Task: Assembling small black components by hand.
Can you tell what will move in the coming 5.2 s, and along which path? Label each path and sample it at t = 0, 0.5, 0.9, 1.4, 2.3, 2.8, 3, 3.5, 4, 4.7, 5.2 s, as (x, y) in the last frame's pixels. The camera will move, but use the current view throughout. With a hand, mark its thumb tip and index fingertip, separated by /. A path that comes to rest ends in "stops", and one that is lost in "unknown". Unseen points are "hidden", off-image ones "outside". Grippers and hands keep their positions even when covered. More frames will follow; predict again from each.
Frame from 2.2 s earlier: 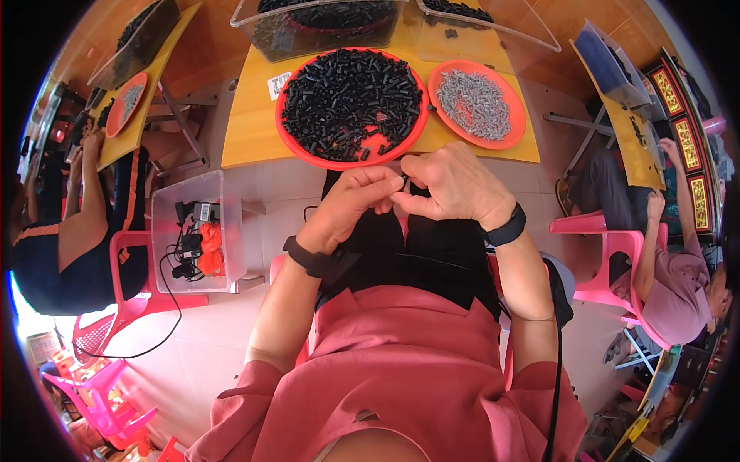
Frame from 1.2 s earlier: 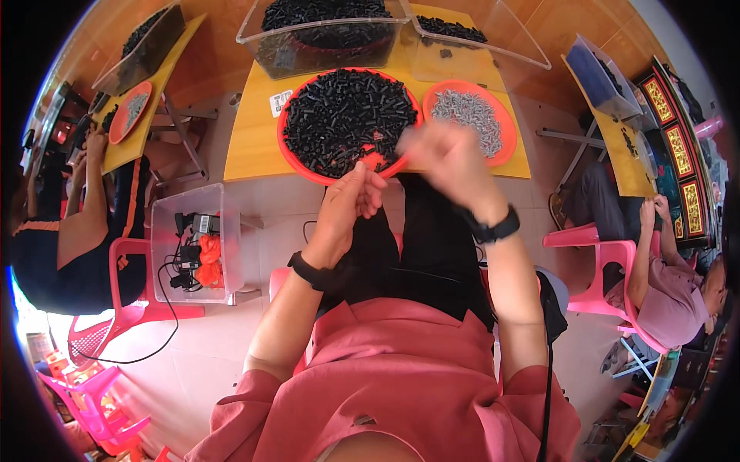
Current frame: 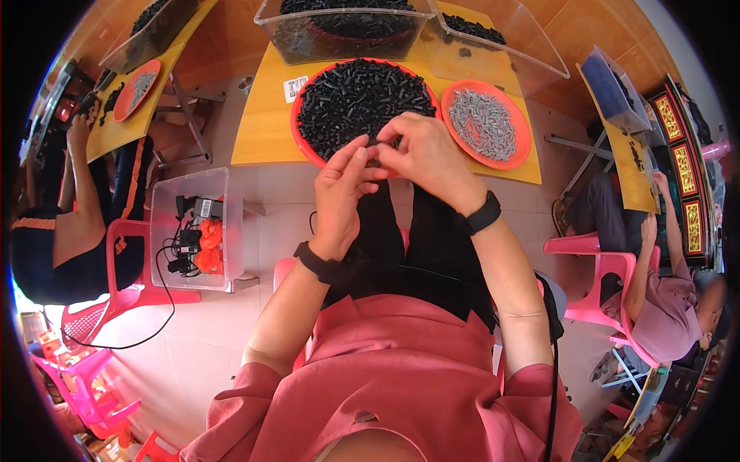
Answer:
small black plastic component: (372, 142) (345, 148) (348, 148) (377, 152) (377, 158) (390, 164) (392, 165) (371, 157) (372, 157) (371, 157) (364, 153)
left hand: (359, 150)/(366, 140) (332, 144)/(340, 136) (335, 145)/(342, 135) (371, 158)/(373, 139) (368, 154)/(372, 144) (382, 163)/(387, 154) (381, 164)/(386, 156) (355, 155)/(365, 145) (357, 154)/(366, 145) (357, 155)/(367, 145) (349, 153)/(358, 143)
right hand: (386, 148)/(392, 141) (386, 148)/(382, 145) (381, 149)/(381, 147) (405, 161)/(406, 157) (399, 173)/(402, 167) (402, 173)/(406, 167) (402, 172)/(406, 163) (395, 127)/(401, 123) (393, 125)/(398, 122) (384, 129)/(387, 123) (395, 123)/(394, 121)

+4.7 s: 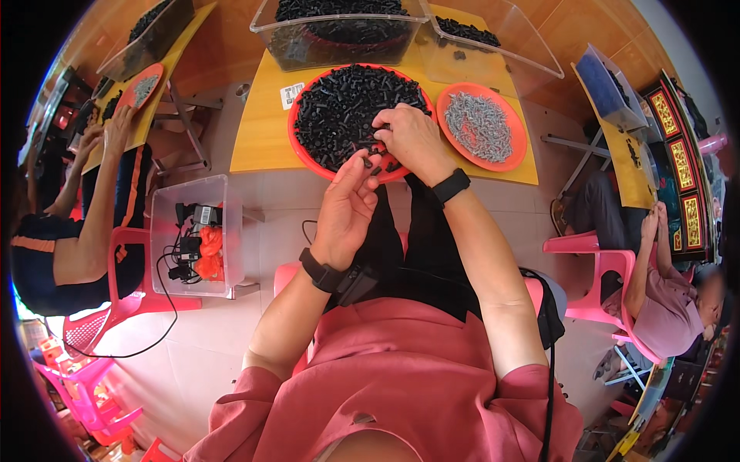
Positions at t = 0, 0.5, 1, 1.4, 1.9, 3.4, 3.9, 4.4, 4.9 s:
small black plastic component: (367, 163) (360, 159) (353, 155) (347, 153) (366, 159) (398, 185) (411, 210) (411, 211) (417, 212)
right hand: (380, 134)/(382, 128) (390, 128)/(389, 126) (379, 144)/(381, 140) (382, 146)/(383, 138) (380, 169)/(388, 148) (399, 198)/(403, 173) (406, 225)/(426, 205) (405, 222)/(427, 215) (411, 226)/(430, 223)

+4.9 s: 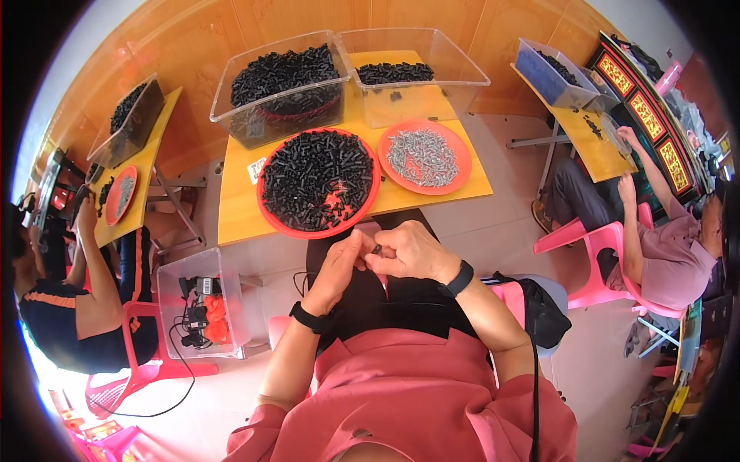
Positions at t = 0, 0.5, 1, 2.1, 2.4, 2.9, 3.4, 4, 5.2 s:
left hand: (354, 230)/(373, 252) (336, 218)/(362, 238) (338, 219)/(360, 237) (313, 215)/(322, 210) (311, 215)/(321, 209) (310, 215)/(321, 209) (318, 215)/(329, 208) (300, 215)/(310, 205) (311, 216)/(317, 208)
right hand: (372, 263)/(391, 256) (383, 167)/(383, 153) (386, 182)/(390, 183) (350, 180)/(354, 179) (351, 183)/(352, 181) (347, 186)/(352, 185) (336, 220)/(339, 219) (349, 193)/(353, 191) (330, 224)/(329, 215)

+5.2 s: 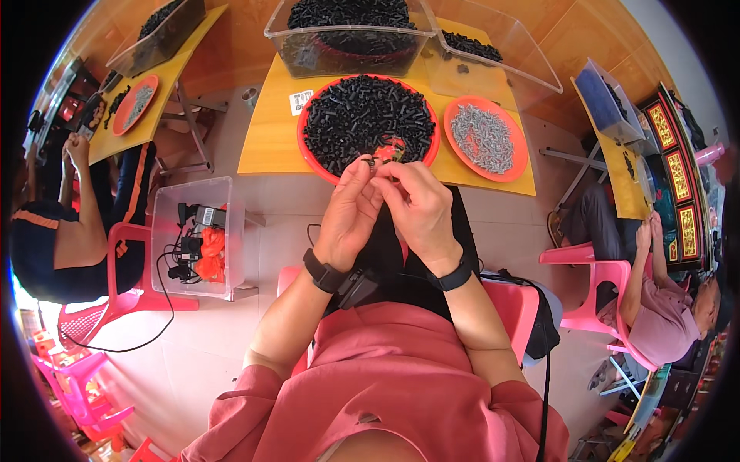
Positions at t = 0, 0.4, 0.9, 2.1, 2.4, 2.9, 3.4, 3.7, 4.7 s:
small black plastic component: (371, 163) (373, 163) (375, 165) (383, 168) (384, 168) (384, 166) (385, 169) (383, 171) (405, 190)
left hand: (358, 165)/(366, 158) (357, 164)/(367, 159) (362, 166)/(374, 159) (367, 168)/(384, 162) (368, 167)/(383, 163) (369, 167)/(381, 160) (372, 168)/(381, 161) (371, 169)/(379, 163) (396, 185)/(404, 179)
right hand: (383, 180)/(385, 170) (381, 177)/(384, 169) (390, 176)/(391, 167) (402, 171)/(397, 157) (401, 171)/(396, 160) (401, 173)/(408, 150) (397, 180)/(414, 156) (393, 180)/(417, 169) (406, 205)/(410, 176)

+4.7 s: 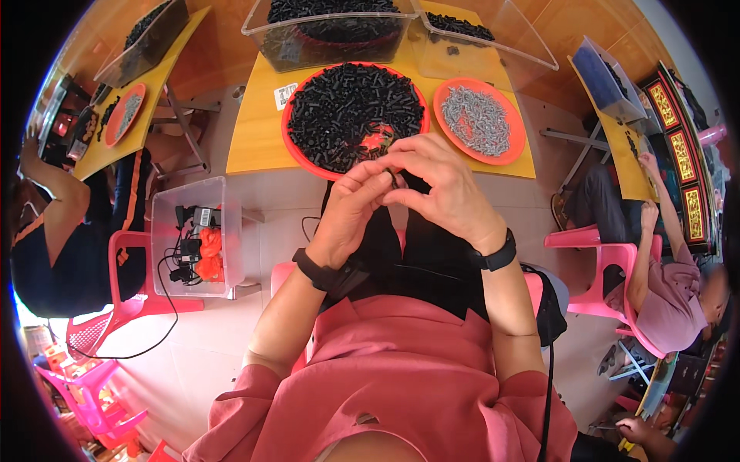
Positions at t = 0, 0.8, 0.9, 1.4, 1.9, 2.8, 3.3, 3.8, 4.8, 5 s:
small black plastic component: (393, 178) (408, 199) (411, 201) (410, 204) hidden hidden hidden hidden hidden hidden
small black plastic component: hidden hidden hidden hidden hidden (400, 116) (363, 155) (361, 158) (361, 154) (360, 151)
left hand: (383, 174)/(393, 167) (404, 195)/(409, 210) (406, 200)/(410, 215) (388, 174)/(409, 206) (365, 160)/(393, 182) (370, 162)/(389, 173) (355, 158)/(361, 151) (349, 154)/(359, 146) (355, 159)/(359, 152) (350, 154)/(354, 149)
right hand: (395, 194)/(396, 164) (409, 215)/(425, 197) (410, 219)/(428, 201) (408, 213)/(426, 207) (438, 144)/(443, 139) (408, 123)/(401, 114) (379, 152)/(376, 136) (389, 134)/(392, 131) (369, 160)/(372, 159) (375, 157)/(380, 155)

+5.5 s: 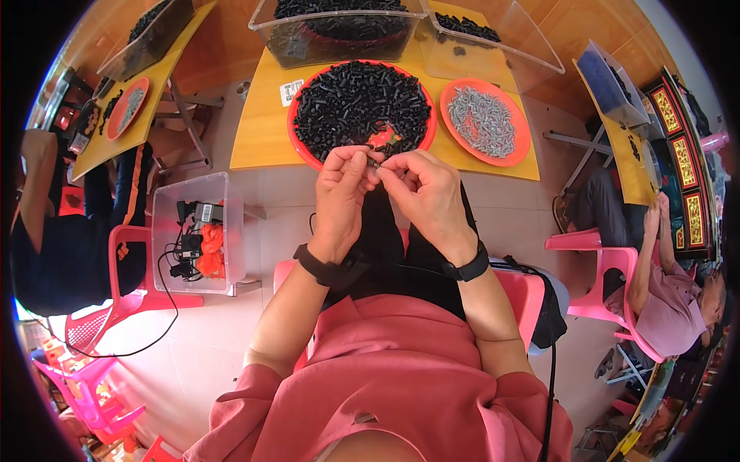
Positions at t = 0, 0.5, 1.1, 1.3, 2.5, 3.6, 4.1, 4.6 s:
small black plastic component: (372, 163) (384, 164) (392, 170) (389, 169) (346, 145) (367, 152) (368, 152) (374, 158)
left hand: (356, 154)/(365, 150) (365, 157)/(375, 145) (382, 168)/(387, 159) (379, 165)/(383, 157) (334, 149)/(341, 140) (353, 151)/(362, 142) (354, 151)/(365, 143) (360, 155)/(369, 144)
right hand: (386, 175)/(393, 168) (397, 170)/(403, 165) (406, 174)/(412, 171) (406, 176)/(415, 174) (389, 133)/(395, 128) (379, 152)/(378, 149) (381, 166)/(386, 157) (380, 171)/(391, 163)

